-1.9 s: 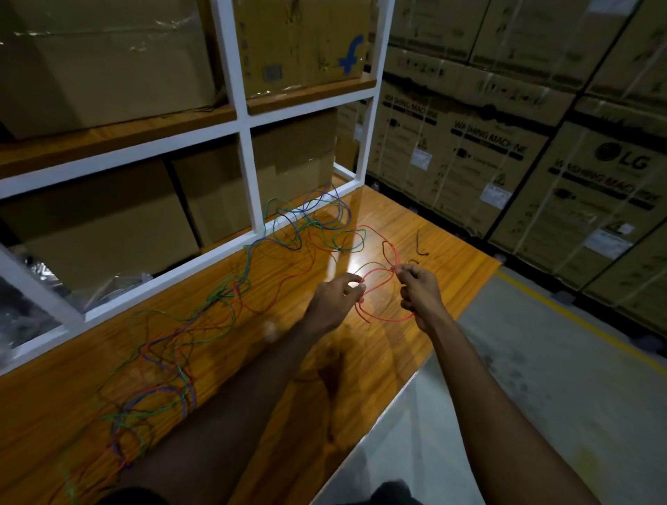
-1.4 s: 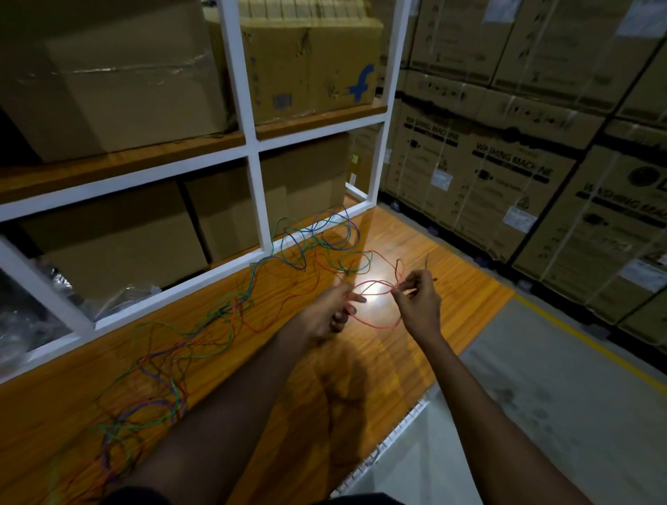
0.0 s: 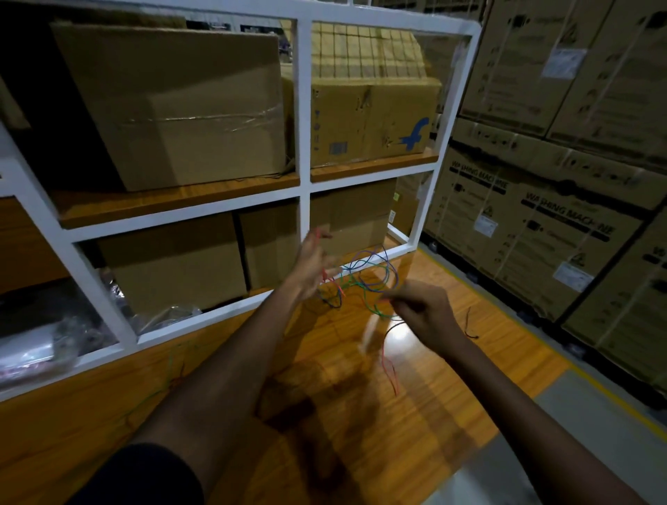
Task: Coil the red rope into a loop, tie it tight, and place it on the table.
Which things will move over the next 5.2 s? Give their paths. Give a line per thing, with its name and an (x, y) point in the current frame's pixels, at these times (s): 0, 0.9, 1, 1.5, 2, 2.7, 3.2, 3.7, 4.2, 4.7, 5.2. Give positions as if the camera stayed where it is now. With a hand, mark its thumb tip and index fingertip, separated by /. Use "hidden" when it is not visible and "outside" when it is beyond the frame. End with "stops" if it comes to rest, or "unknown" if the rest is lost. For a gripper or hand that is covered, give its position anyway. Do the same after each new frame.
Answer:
red rope: (331, 279) (354, 274) (347, 278) (340, 277) (288, 256) (339, 262) (319, 268) (282, 261) (304, 260) (316, 272) (313, 281)
left hand: (321, 233)/(334, 235) (353, 275)/(350, 287) (350, 263)/(349, 287) (328, 253)/(334, 271) (280, 229)/(299, 228) (340, 263)/(341, 268) (317, 254)/(305, 267) (275, 234)/(273, 245) (314, 244)/(325, 234) (336, 267)/(339, 262) (332, 268)/(338, 284)
right hand: (393, 296)/(380, 294) (408, 266)/(413, 285) (413, 271)/(416, 286) (380, 285)/(369, 288) (406, 288)/(401, 295) (399, 262)/(406, 266) (408, 286)/(414, 285) (420, 273)/(420, 279) (372, 284)/(367, 287) (380, 278)/(387, 274) (403, 267)/(400, 275)

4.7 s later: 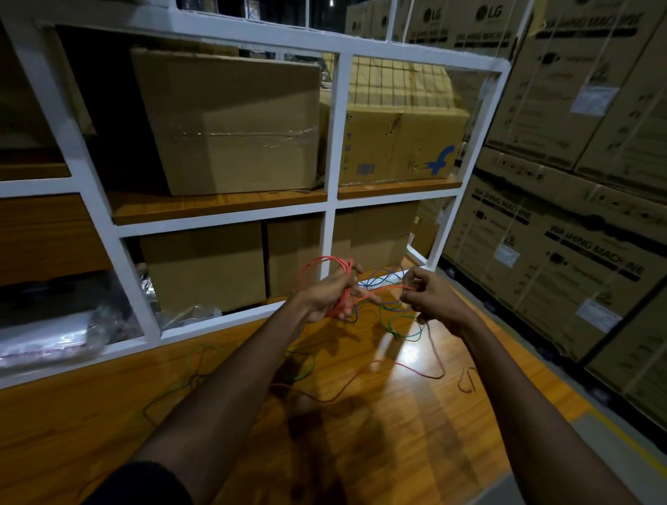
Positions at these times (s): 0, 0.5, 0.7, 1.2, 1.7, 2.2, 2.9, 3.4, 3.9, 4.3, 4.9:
red rope: (338, 283) (334, 292) (335, 299) (334, 312) (323, 267) (310, 249) (320, 249) (330, 271) (335, 282) (335, 318) (319, 257)
left hand: (357, 280)/(361, 276) (353, 280)/(358, 296) (345, 304)/(357, 301) (344, 308)/(348, 317) (320, 237)/(306, 252) (292, 222)/(287, 235) (320, 222)/(331, 212) (346, 256)/(360, 241) (342, 269)/(359, 276) (351, 302)/(330, 304) (312, 229)/(304, 247)
right hand: (399, 295)/(406, 292) (422, 286)/(419, 294) (414, 287)/(410, 296) (404, 291)/(404, 302) (420, 304)/(433, 308) (428, 320)/(433, 317) (380, 330)/(381, 330) (376, 271)/(372, 272) (411, 274)/(415, 289) (411, 269)/(418, 278) (421, 309)/(421, 314)

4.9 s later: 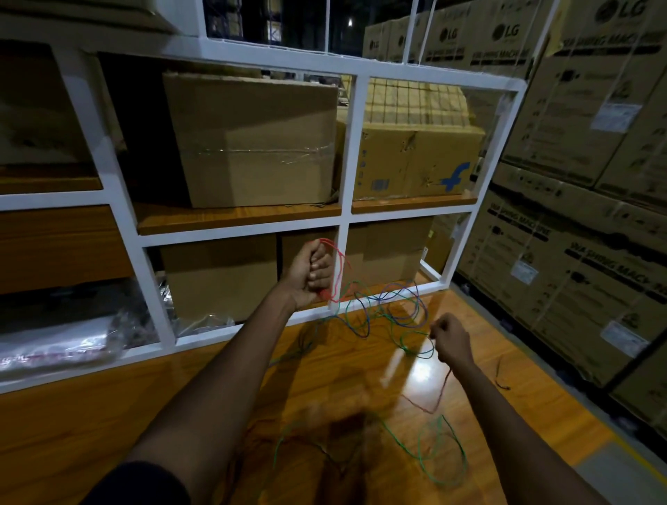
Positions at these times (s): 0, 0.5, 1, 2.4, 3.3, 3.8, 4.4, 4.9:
red rope: (331, 271) (330, 285) (340, 300) (321, 269) (337, 295) (349, 311) (322, 273) (336, 272)
left hand: (325, 243)/(317, 261) (338, 259)/(339, 275) (354, 283)/(353, 301) (325, 244)/(331, 229) (354, 281)/(366, 275) (362, 290)/(364, 307) (316, 243)/(331, 236) (340, 248)/(342, 229)
right hand: (433, 326)/(433, 331) (391, 315)/(387, 317) (402, 285)/(406, 290) (403, 335)/(386, 334) (413, 286)/(417, 308) (409, 285)/(418, 298) (430, 307)/(428, 313) (394, 318)/(379, 317)

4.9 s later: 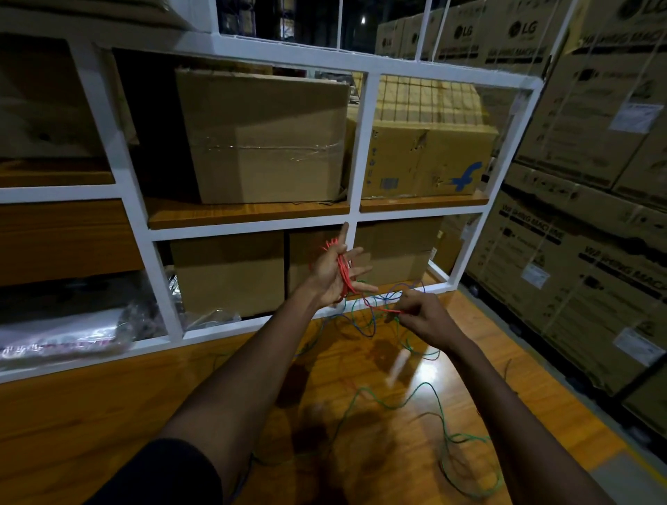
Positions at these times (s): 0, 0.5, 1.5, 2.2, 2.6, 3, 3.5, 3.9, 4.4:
red rope: (343, 271) (342, 283) (349, 293) (343, 283) (342, 282) (348, 286) (353, 283) (354, 284) (343, 280)
left hand: (348, 246)/(350, 227) (364, 267)/(366, 245) (358, 270)/(361, 286) (356, 260)/(368, 252) (355, 262)/(369, 253) (359, 262)/(376, 255) (362, 258)/(378, 249) (362, 254)/(379, 245) (358, 251)/(361, 244)
right hand: (400, 318)/(385, 317) (413, 292)/(418, 295) (446, 313)/(442, 321) (439, 330)/(428, 326) (434, 315)/(436, 311) (431, 307)/(436, 317) (434, 326)/(428, 329) (426, 326)/(419, 326) (408, 332)/(389, 323)

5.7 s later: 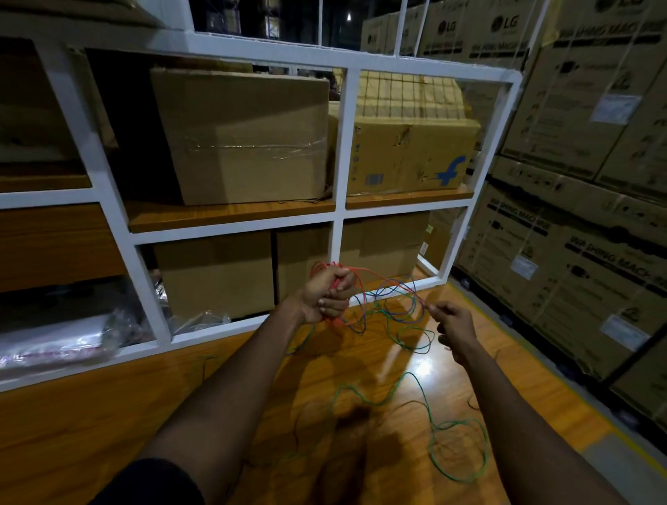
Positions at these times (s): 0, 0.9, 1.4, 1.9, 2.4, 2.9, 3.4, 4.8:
red rope: (339, 289) (338, 281) (336, 280) (332, 281) (335, 290) (345, 298) (401, 355) (476, 486)
left hand: (355, 274)/(345, 288) (352, 248)/(357, 238) (349, 243)/(355, 238) (343, 247)/(346, 237) (367, 273)/(366, 274) (384, 306)/(370, 323) (420, 343)/(410, 364) (484, 493)/(466, 481)
right hand: (429, 309)/(427, 313) (416, 302)/(406, 303) (419, 294)/(408, 292) (404, 311)/(404, 310) (398, 295)/(402, 292) (407, 297)/(410, 295) (431, 347)/(432, 348) (491, 462)/(501, 489)

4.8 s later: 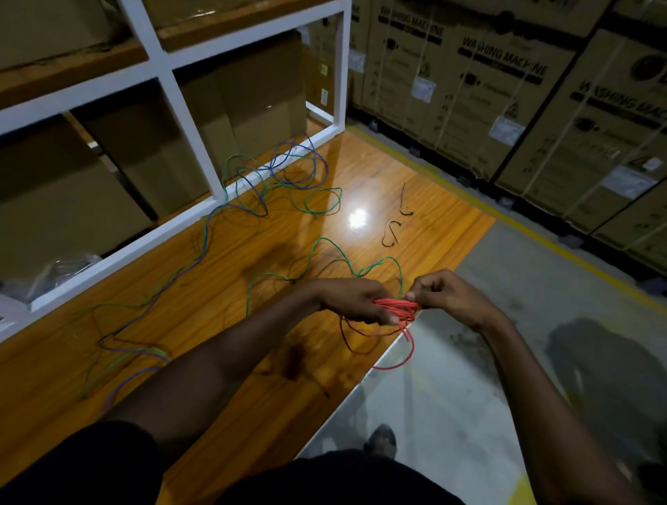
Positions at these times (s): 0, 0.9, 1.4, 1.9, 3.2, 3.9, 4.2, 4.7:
red rope: (390, 318) (364, 315) (375, 259) (374, 220) (344, 238) (358, 280) (376, 287) (369, 273)
black twist tie: (388, 241) (388, 241) (391, 233) (395, 227) (361, 229) (391, 307) (397, 311) (390, 291)
left hand: (397, 321)/(380, 319) (360, 276)/(351, 299) (375, 234)/(363, 258) (366, 206)/(356, 226) (339, 230)/(334, 248) (362, 281)/(358, 293) (385, 296)/(378, 304) (378, 284)/(375, 290)
right hand: (399, 295)/(411, 309) (372, 289)/(387, 290) (371, 257)/(378, 250) (399, 222)/(398, 222) (369, 235)/(372, 229) (397, 307)/(399, 314) (397, 310)/(401, 326) (401, 294)/(401, 290)

